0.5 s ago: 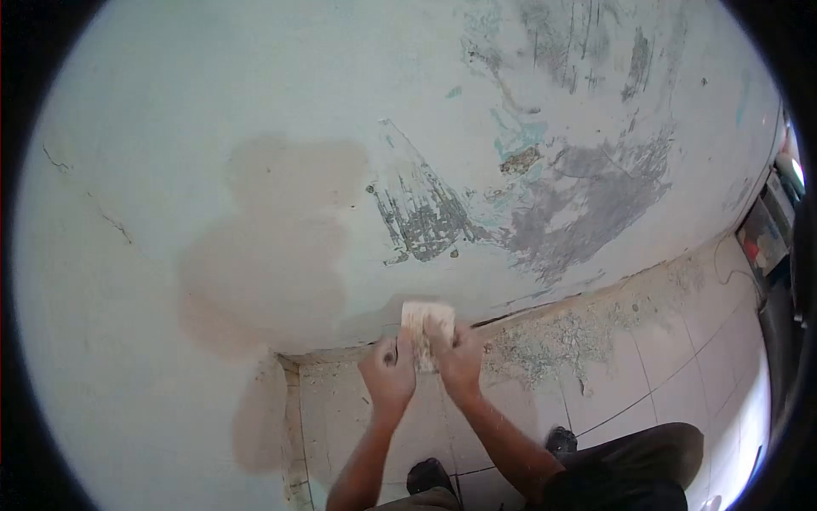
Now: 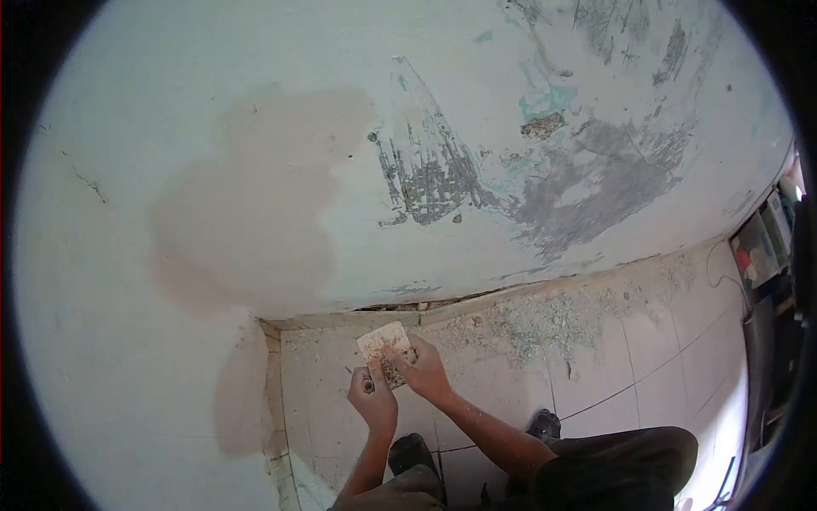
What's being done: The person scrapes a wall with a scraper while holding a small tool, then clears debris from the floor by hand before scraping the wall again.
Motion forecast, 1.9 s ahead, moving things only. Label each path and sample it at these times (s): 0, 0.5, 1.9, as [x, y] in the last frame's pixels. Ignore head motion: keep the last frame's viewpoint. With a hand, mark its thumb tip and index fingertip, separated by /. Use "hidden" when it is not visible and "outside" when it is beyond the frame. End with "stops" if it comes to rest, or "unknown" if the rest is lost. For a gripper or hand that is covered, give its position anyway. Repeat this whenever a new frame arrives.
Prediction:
flat rusty scraper blade: [387, 351] [380, 365] [341, 335]
left hand: [372, 362]/[378, 382] [367, 371]/[374, 388] [313, 349]/[329, 357]
right hand: [390, 348]/[394, 345] [511, 319]/[489, 269] [403, 305]/[403, 293]

